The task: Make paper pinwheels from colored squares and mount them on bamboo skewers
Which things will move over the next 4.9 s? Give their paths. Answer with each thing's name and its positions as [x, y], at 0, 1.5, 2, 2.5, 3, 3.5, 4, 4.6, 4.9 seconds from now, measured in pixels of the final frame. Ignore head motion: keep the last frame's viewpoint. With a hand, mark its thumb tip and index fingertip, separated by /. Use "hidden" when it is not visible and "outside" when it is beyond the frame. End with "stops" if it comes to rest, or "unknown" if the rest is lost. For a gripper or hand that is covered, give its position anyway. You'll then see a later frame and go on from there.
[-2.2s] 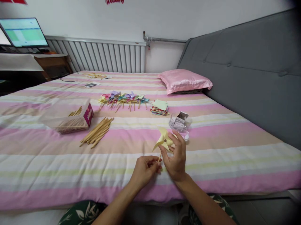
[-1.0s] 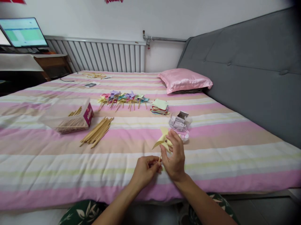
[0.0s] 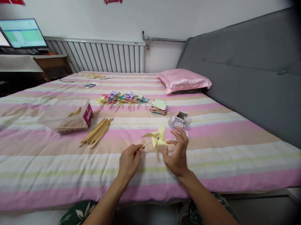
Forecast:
pale yellow paper pinwheel on a bamboo skewer: [158, 139] [155, 141] [154, 150] [153, 150] [153, 151] [141, 128] [150, 133] [155, 137] [153, 134]
left hand: [141, 149]/[145, 147] [136, 146]/[140, 147] [134, 146]/[138, 148] [133, 146]/[137, 147] [134, 146]/[138, 148] [133, 144]/[134, 144] [150, 152]/[148, 153] [152, 155]/[150, 157] [150, 153]/[149, 155]
right hand: [168, 146]/[173, 132] [166, 148]/[174, 132] [165, 154]/[164, 135] [161, 157]/[156, 137] [159, 157]/[153, 139] [163, 146]/[167, 132] [166, 143]/[168, 131] [172, 142]/[169, 134] [170, 144]/[166, 137]

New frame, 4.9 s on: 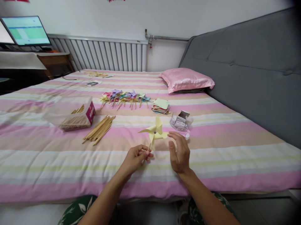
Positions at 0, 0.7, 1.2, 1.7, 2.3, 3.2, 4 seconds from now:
pale yellow paper pinwheel on a bamboo skewer: [155, 133] [153, 131] [162, 137] [167, 139] [167, 140] [140, 126] [142, 127]
left hand: [152, 151]/[151, 152] [152, 150]/[150, 150] [158, 155]/[156, 156] [159, 158]/[158, 159] [158, 159]/[158, 160] [146, 145]/[146, 146] [136, 139]/[134, 140]
right hand: [172, 142]/[168, 135] [166, 146]/[159, 141] [166, 139]/[165, 134] [166, 139]/[167, 138] [165, 140]/[167, 140] [146, 160]/[143, 157] [145, 160]/[143, 160]

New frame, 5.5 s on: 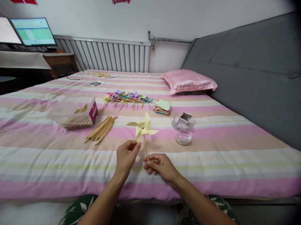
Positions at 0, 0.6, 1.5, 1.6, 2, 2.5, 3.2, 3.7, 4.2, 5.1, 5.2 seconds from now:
pale yellow paper pinwheel on a bamboo skewer: [143, 128] [144, 127] [145, 127] [145, 127] [144, 127] [165, 121] [161, 121] [163, 121] [162, 121] [142, 93] [141, 93]
left hand: [141, 143]/[139, 146] [142, 144]/[140, 146] [143, 143]/[140, 145] [142, 143]/[140, 145] [139, 142]/[138, 144] [132, 147]/[132, 147] [132, 153]/[130, 144] [132, 152]/[130, 144] [132, 152]/[130, 144] [134, 110]/[134, 112] [135, 110]/[134, 111]
right hand: [146, 162]/[144, 161] [147, 160]/[144, 160] [147, 160]/[144, 159] [146, 160]/[144, 160] [146, 159]/[145, 157] [154, 147]/[156, 148] [154, 147]/[156, 147] [155, 147]/[155, 147] [154, 146]/[154, 147] [139, 109]/[139, 110] [139, 109]/[139, 111]

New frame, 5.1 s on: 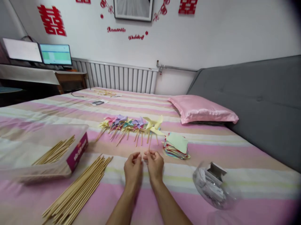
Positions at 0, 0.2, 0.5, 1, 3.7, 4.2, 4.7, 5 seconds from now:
pale yellow paper pinwheel on a bamboo skewer: [154, 126] [153, 125] [151, 127] [159, 118] [105, 120] stops
left hand: [141, 153]/[141, 152] [142, 152]/[141, 149] [144, 156]/[142, 152] [163, 167]/[164, 156] unknown
right hand: [148, 148]/[148, 150] [148, 148]/[147, 150] [145, 152]/[146, 153] [149, 141]/[150, 143] [98, 145]/[99, 145] [161, 161]/[159, 160] [164, 150]/[172, 141] [159, 143]/[164, 139]

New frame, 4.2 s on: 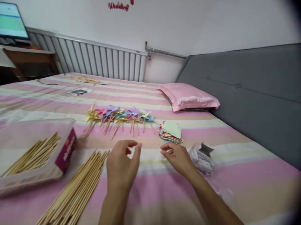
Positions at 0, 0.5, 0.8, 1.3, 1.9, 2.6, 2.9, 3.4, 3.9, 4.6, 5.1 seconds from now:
light green paper square: [172, 129] [172, 129] [172, 129] [172, 128] [171, 127] [172, 128] [172, 127] [176, 128] [150, 149] [153, 163] [156, 162]
left hand: [139, 145]/[136, 147] [143, 147]/[140, 148] [139, 146]/[136, 148] [139, 147]/[136, 148] [138, 147]/[136, 149] [138, 147]/[135, 149] [138, 147]/[135, 149] [137, 147]/[135, 148] [136, 143]/[139, 148] [159, 155]/[146, 148] [165, 155]/[161, 153]
right hand: [162, 151]/[160, 150] [162, 140]/[169, 131] [156, 134]/[160, 129] [158, 132]/[160, 128] [168, 131]/[171, 127] [170, 130]/[171, 127] [173, 131]/[171, 127] [184, 128]/[181, 123] [157, 163]/[148, 157] [162, 156]/[163, 147] [166, 154]/[164, 147]

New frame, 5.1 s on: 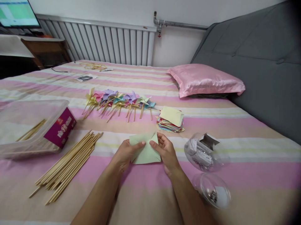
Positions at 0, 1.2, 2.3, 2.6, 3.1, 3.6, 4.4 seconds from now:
light green paper square: [145, 148] [147, 150] [144, 149] [144, 147] [144, 149] [139, 141] [139, 138]
left hand: [148, 142]/[149, 139] [143, 135]/[147, 142] [148, 144]/[146, 142] [149, 146]/[147, 143] [149, 149]/[147, 144] [144, 140]/[140, 137] [141, 135]/[140, 135]
right hand: [151, 141]/[152, 134] [156, 136]/[155, 137] [156, 137]/[152, 136] [152, 140]/[151, 139] [158, 136]/[159, 133] [149, 143]/[149, 139] [150, 141]/[152, 137]

